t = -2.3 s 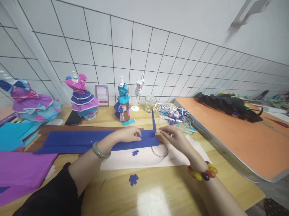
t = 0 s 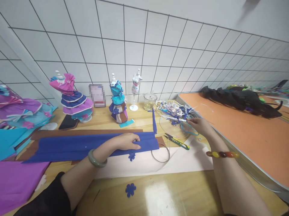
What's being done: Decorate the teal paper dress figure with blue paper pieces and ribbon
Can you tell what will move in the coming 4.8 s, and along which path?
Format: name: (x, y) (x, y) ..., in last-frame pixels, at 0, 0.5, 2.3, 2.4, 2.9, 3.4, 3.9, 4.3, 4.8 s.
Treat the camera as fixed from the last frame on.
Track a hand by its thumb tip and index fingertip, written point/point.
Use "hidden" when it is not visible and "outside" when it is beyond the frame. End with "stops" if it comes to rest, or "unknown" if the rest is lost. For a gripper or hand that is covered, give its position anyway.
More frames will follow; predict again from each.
thin white ribbon strand: hidden (180, 125) (155, 121) (157, 121) (158, 121) (138, 119) (115, 116) (115, 115) (114, 114)
left hand: (141, 148)/(139, 145) (141, 148)/(139, 145) (135, 129)/(132, 130) (135, 125)/(131, 129) (134, 120)/(130, 126) (113, 119)/(110, 121) (114, 115)/(112, 116) stops

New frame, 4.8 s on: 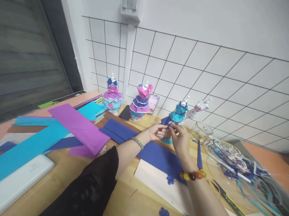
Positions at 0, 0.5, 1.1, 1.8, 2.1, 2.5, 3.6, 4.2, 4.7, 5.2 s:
thin tape ring: (204, 201) (204, 201) (204, 201) (204, 201) (204, 201) (204, 201) (200, 196) (224, 201) (206, 188) (203, 187)
thin white ribbon strand: (168, 127) (168, 126) (169, 127) (170, 126) (175, 127) (189, 135) (195, 180) (193, 172) (205, 169) (202, 162)
left hand: (167, 127)/(164, 129) (166, 127)/(165, 129) (166, 127)/(164, 129) (166, 127)/(163, 129) (166, 127)/(163, 129) (164, 124)/(161, 126) (189, 186)/(190, 185) (187, 175)/(188, 179) (210, 177)/(209, 178) (203, 165)/(201, 166)
right hand: (171, 128)/(169, 126) (171, 128)/(169, 126) (173, 127)/(174, 126) (175, 125)/(176, 128) (184, 128)/(185, 132) (217, 150)/(216, 157) (201, 203)/(203, 212) (229, 210)/(228, 214) (212, 208)/(209, 207) (210, 208)/(206, 207)

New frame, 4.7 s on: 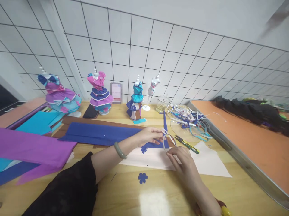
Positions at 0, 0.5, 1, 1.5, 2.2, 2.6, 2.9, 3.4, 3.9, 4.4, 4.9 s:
thin tape ring: (169, 144) (167, 145) (167, 146) (168, 145) (165, 143) stops
thin white ribbon strand: (163, 132) (160, 128) (159, 127) (157, 128) (155, 128) (154, 128) (155, 128) (156, 129) (156, 131) (156, 134) (157, 136)
left hand: (165, 136)/(166, 137) (160, 130)/(160, 131) (160, 129)/(159, 130) (159, 129)/(159, 131) (156, 130)/(156, 131) (156, 131)/(156, 131) (156, 130)/(156, 131) (158, 130)/(157, 132) (159, 131)/(158, 134) (159, 131)/(157, 135) (158, 135)/(155, 132)
right hand: (170, 156)/(168, 156) (169, 156)/(167, 157) (166, 158)/(164, 155) (166, 154)/(165, 152) (173, 151)/(170, 150) (187, 147)/(183, 145) (165, 138)/(163, 136) (157, 136)/(155, 135) (157, 136)/(157, 139) (157, 140)/(157, 141) (158, 137)/(157, 139)

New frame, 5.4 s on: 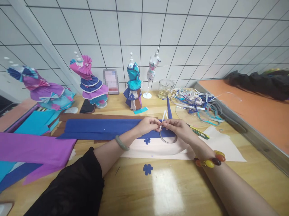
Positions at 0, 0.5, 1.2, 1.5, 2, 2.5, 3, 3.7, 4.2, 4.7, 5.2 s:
yellow and black thread snips: (198, 132) (198, 132) (194, 130) (192, 130) (190, 132) (174, 131) (170, 128) (165, 129) (166, 131) (195, 145) (204, 153)
left hand: (160, 128)/(161, 126) (162, 130)/(163, 127) (163, 129)/(161, 126) (163, 126)/(160, 125) (163, 128)/(162, 126) (161, 124)/(158, 123) (161, 125)/(158, 123) (160, 126)/(159, 124) (160, 125)/(159, 123) stops
right hand: (164, 124)/(161, 127) (163, 121)/(161, 120) (175, 117)/(172, 115) (196, 132)/(193, 132) (196, 135)/(192, 132) (174, 133)/(171, 132) (170, 130)/(171, 132) (165, 130)/(170, 133) (165, 130)/(169, 133) (194, 144)/(192, 138) (174, 132)/(171, 129)

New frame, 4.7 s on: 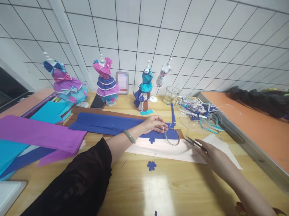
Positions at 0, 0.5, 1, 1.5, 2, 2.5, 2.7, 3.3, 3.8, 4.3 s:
thin tape ring: (173, 137) (173, 136) (182, 138) (185, 140) hidden hidden hidden hidden hidden hidden
yellow and black thread snips: (198, 146) (206, 153) (215, 161) stops
thin white ribbon strand: (167, 127) (168, 126) (169, 123) (172, 123) (173, 125) (173, 126) stops
left hand: (166, 124)/(164, 123) (166, 124)/(164, 123) (165, 121)/(162, 120) (168, 123)/(167, 122) (173, 127)/(171, 125) (173, 126)/(173, 126) (172, 123)/(174, 122) (174, 126)/(175, 127) (173, 127)/(177, 129) (173, 130)/(175, 130)
right hand: (196, 147)/(194, 141) (178, 134)/(175, 132) (186, 130)/(184, 131) (181, 128)/(177, 127) (176, 130)/(174, 131) (176, 130)/(174, 132) (178, 128)/(175, 130) (176, 128)/(173, 130) (175, 129)/(172, 129) (176, 127)/(172, 128)

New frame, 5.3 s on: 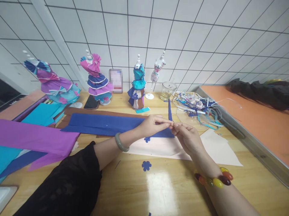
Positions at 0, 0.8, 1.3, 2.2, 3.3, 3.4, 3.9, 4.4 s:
thin white ribbon strand: (173, 124) (170, 124) (170, 124) (171, 123) (149, 113) (149, 111) (129, 98) (130, 96)
left hand: (171, 125)/(175, 125) (168, 124)/(172, 126) (168, 125)/(169, 127) (171, 124)/(174, 124) (125, 96)/(125, 99) (126, 96)/(126, 98) (128, 95)/(128, 95) (130, 96)/(128, 94)
right hand: (174, 124)/(172, 127) (172, 125)/(168, 127) (171, 125)/(169, 130) (172, 125)/(170, 126) (169, 126)/(168, 126) (170, 122)/(168, 122) (136, 53)/(141, 57) (132, 57)/(140, 66)

